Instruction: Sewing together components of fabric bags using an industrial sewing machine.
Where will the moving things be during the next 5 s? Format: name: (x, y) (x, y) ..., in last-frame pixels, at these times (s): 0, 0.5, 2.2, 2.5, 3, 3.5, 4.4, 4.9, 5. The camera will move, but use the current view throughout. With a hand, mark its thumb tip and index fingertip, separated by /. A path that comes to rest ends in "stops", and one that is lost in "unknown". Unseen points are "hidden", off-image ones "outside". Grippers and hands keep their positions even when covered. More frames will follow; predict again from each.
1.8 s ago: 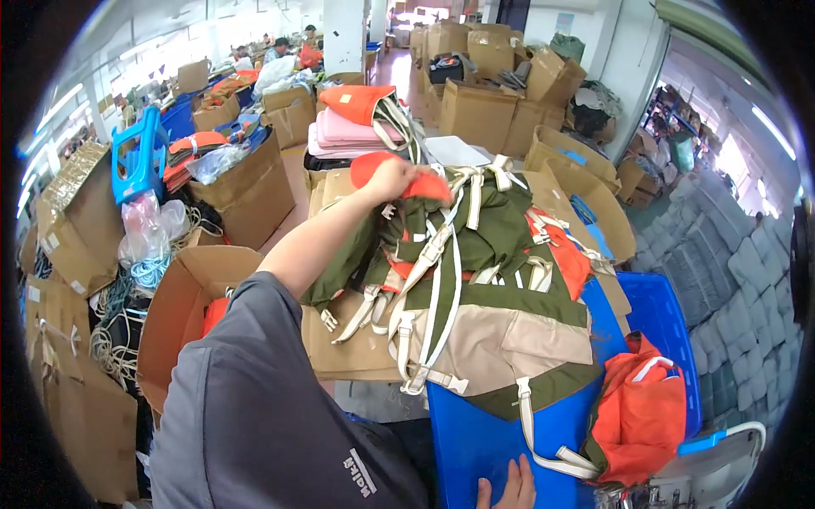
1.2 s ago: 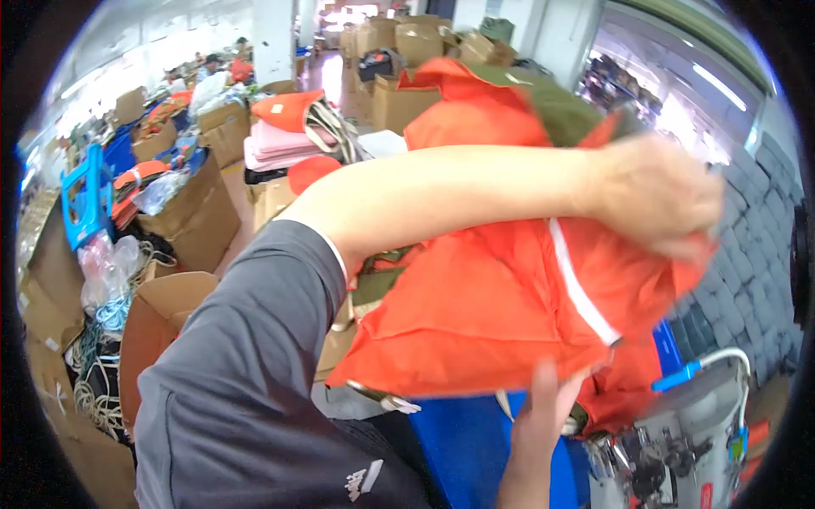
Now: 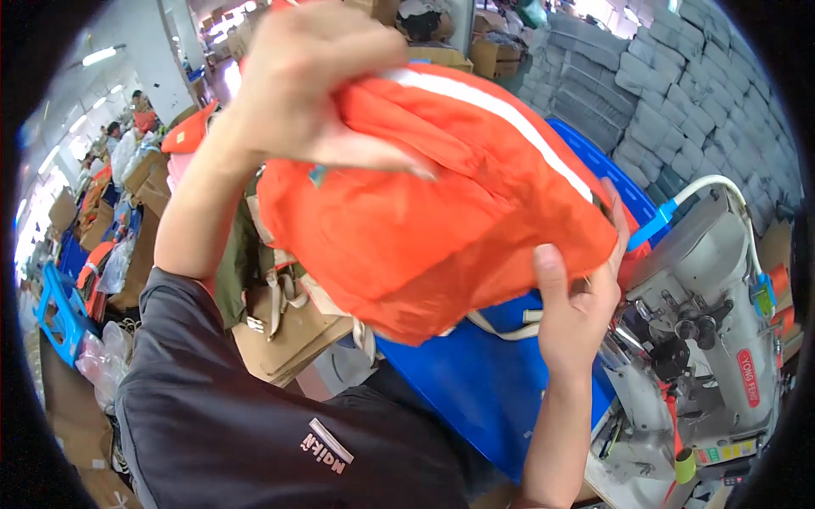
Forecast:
orange and olive fabric bag piece with straps: (427, 210) (443, 225) (445, 283) (436, 295) (448, 315) (492, 105) (425, 268) (424, 296) (427, 289)
left hand: (412, 163)/(387, 67) (525, 56)/(494, 13) (427, 430)/(470, 420) outside (499, 318)/(569, 228) (536, 6)/outside (502, 320)/(507, 297) (560, 318)/(566, 290) (562, 305)/(569, 280)
right hand: (545, 242)/(563, 214) (514, 312)/(513, 282) (556, 341)/(563, 337) (554, 333)/(559, 329) (524, 351)/(538, 332) (531, 309)/(597, 266) (500, 357)/(515, 336) (507, 385)/(517, 371) (506, 366)/(513, 356)

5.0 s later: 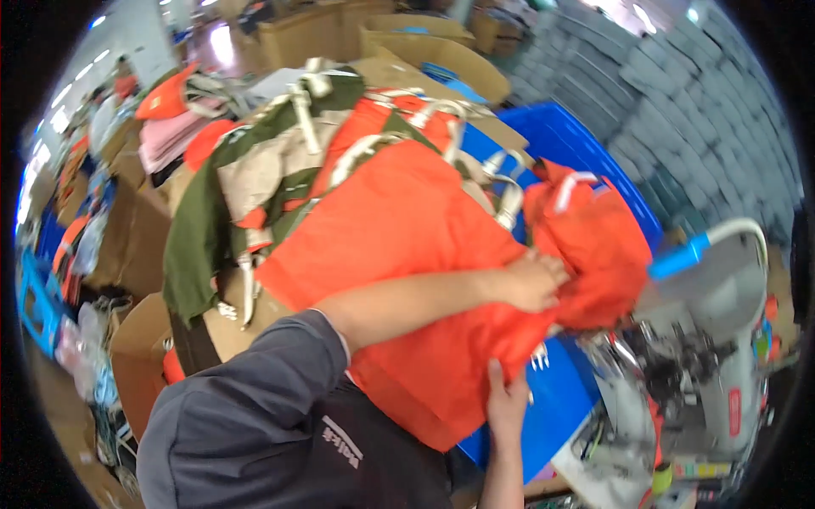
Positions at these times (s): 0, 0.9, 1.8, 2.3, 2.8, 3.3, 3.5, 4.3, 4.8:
orange and olive fabric bag piece with straps: (414, 274) (447, 325) (479, 347) (507, 405) (508, 399) (493, 369) (481, 321) (467, 307) (466, 308)
left hand: (555, 302)/(565, 276) (467, 256)/(464, 242) (576, 223)/(569, 229) (566, 328)/(560, 322) (571, 325)/(572, 320) (574, 347)/(575, 342) (571, 371)/(574, 360) (579, 361)/(577, 351) (582, 361)/(592, 342)
right hand: (495, 363)/(502, 351) (506, 339)/(508, 329) (533, 341)/(548, 335) (587, 350)/(593, 342) (579, 340)/(582, 339) (578, 354)/(586, 344) (578, 373)/(585, 366) (579, 370)/(581, 374) (580, 371)/(581, 375)

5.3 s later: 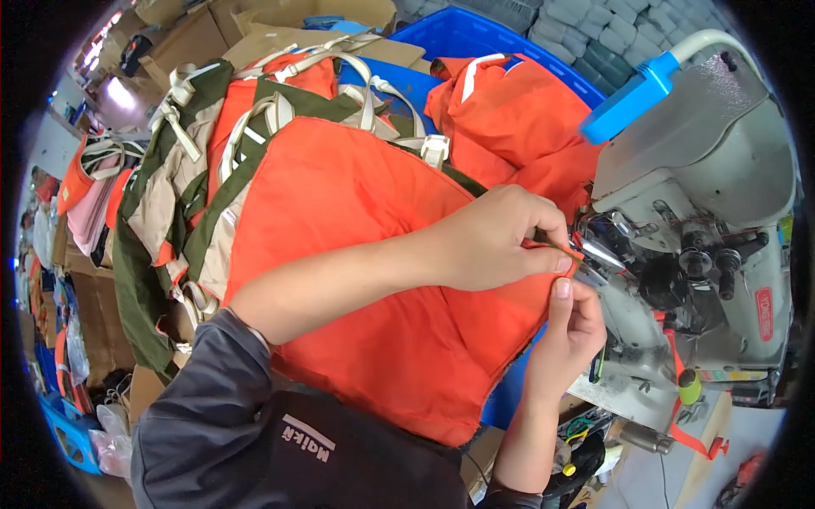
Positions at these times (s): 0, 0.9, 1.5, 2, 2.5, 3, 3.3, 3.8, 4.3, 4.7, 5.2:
orange and olive fabric bag piece with straps: (382, 293) (389, 285) (395, 286) (391, 283) (386, 281) (393, 286) (394, 288) (388, 279) (384, 292) (387, 294) (399, 299)
left hand: (562, 269)/(554, 261) (562, 235)/(552, 241) (565, 242)/(554, 244) (560, 234)/(552, 242) (562, 227)/(558, 233) (563, 226)/(558, 230) (554, 224)/(550, 223) (523, 303)/(528, 270) (515, 281)/(522, 267) (522, 282)/(527, 266) (531, 309)/(553, 291)
right hand: (563, 281)/(555, 284) (574, 259)/(558, 265) (574, 258)/(557, 262) (577, 254)/(562, 258) (658, 335)/(658, 327) (755, 384)/(765, 380) (549, 300)/(552, 286) (509, 309)/(511, 292) (515, 299)/(530, 276) (527, 301)/(540, 273) (537, 308)/(550, 275)

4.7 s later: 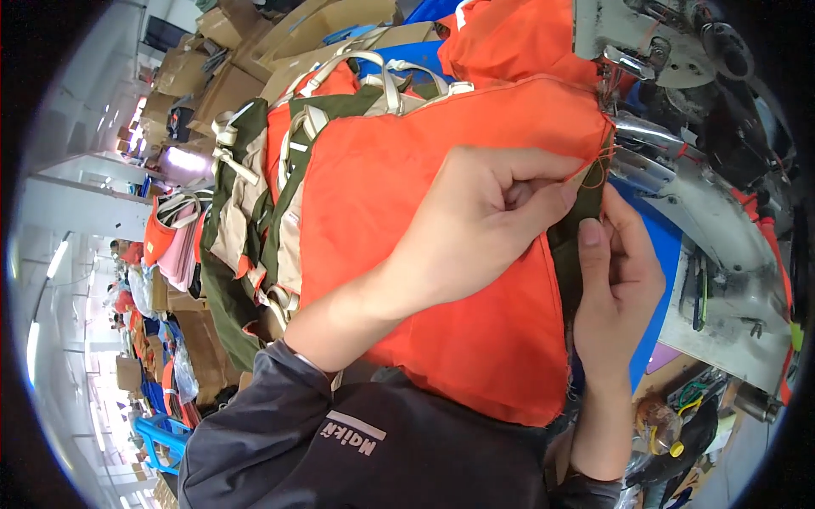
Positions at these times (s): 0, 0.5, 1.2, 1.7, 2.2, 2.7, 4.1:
orange and olive fabric bag piece with straps: (414, 242) (428, 245) (434, 218) (453, 240) (429, 223) (439, 220) (432, 208)
left hand: (564, 195)/(573, 179) (583, 228)/(604, 198) (597, 195)/(598, 171) (464, 217)/(457, 153) (574, 226)/(590, 177) (606, 223)/(618, 205) (608, 253)/(608, 171)
right hand: (584, 223)/(593, 185) (599, 230)/(607, 186) (617, 180)/(615, 156) (596, 218)/(594, 194) (591, 227)/(592, 199) (606, 212)/(601, 185) (617, 203)/(611, 177)

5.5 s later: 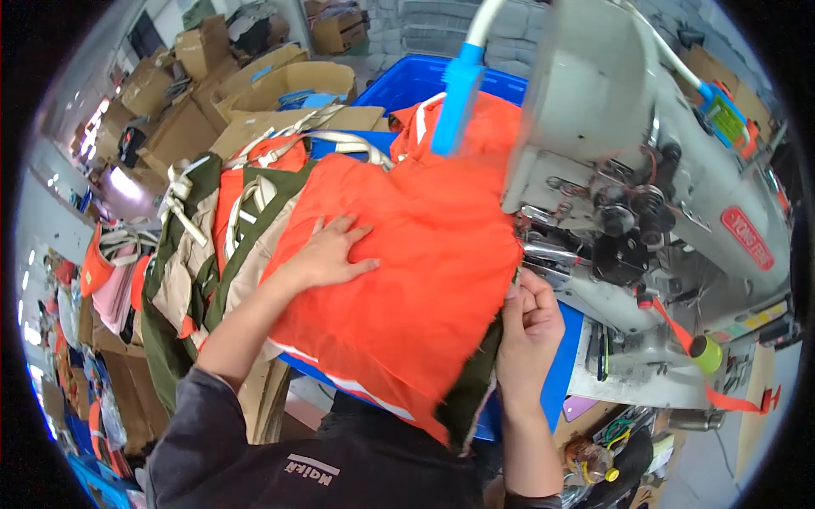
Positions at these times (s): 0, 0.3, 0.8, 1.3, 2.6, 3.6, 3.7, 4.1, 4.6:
orange and olive fabric bag piece with straps: (401, 286) (389, 289) (379, 283) (388, 275) (395, 284) stops
left hand: (377, 261)/(373, 218) (503, 337)/(508, 263) (469, 325)/(497, 288) (505, 312)/(523, 282) (417, 389)/(432, 365) (463, 424)/(489, 390) (462, 426)/(487, 388) (463, 412)/(484, 384) (463, 404)/(476, 393)
right hand: (513, 285)/(517, 270) (510, 298)/(508, 277) (510, 293)/(505, 274) (523, 275)/(513, 257) (476, 391)/(486, 371) (468, 394)/(473, 371) (465, 395)/(472, 372) (474, 398)/(476, 363) (492, 369)/(491, 335)

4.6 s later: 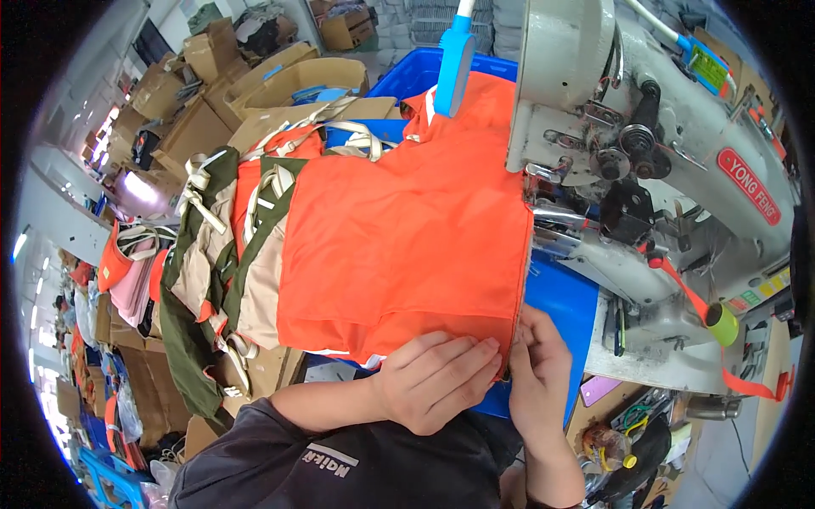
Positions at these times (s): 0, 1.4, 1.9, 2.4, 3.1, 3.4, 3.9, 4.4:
orange and olive fabric bag piece with straps: (407, 255) (405, 209) (407, 205) (404, 204) (402, 202) (403, 203) (404, 200) (398, 197)
left hand: (478, 374)/(491, 360) (500, 305)/(518, 278) (500, 287)/(518, 258) (513, 254)/(526, 230) (505, 254)/(516, 229) (502, 252)/(513, 229) (509, 244)/(514, 224) (510, 225)/(516, 209)
right hand: (507, 339)/(506, 304) (538, 257)/(524, 239) (530, 270)/(521, 268) (535, 241)/(526, 250) (550, 232)/(534, 249) (543, 225)/(530, 247) (546, 233)/(532, 242) unknown

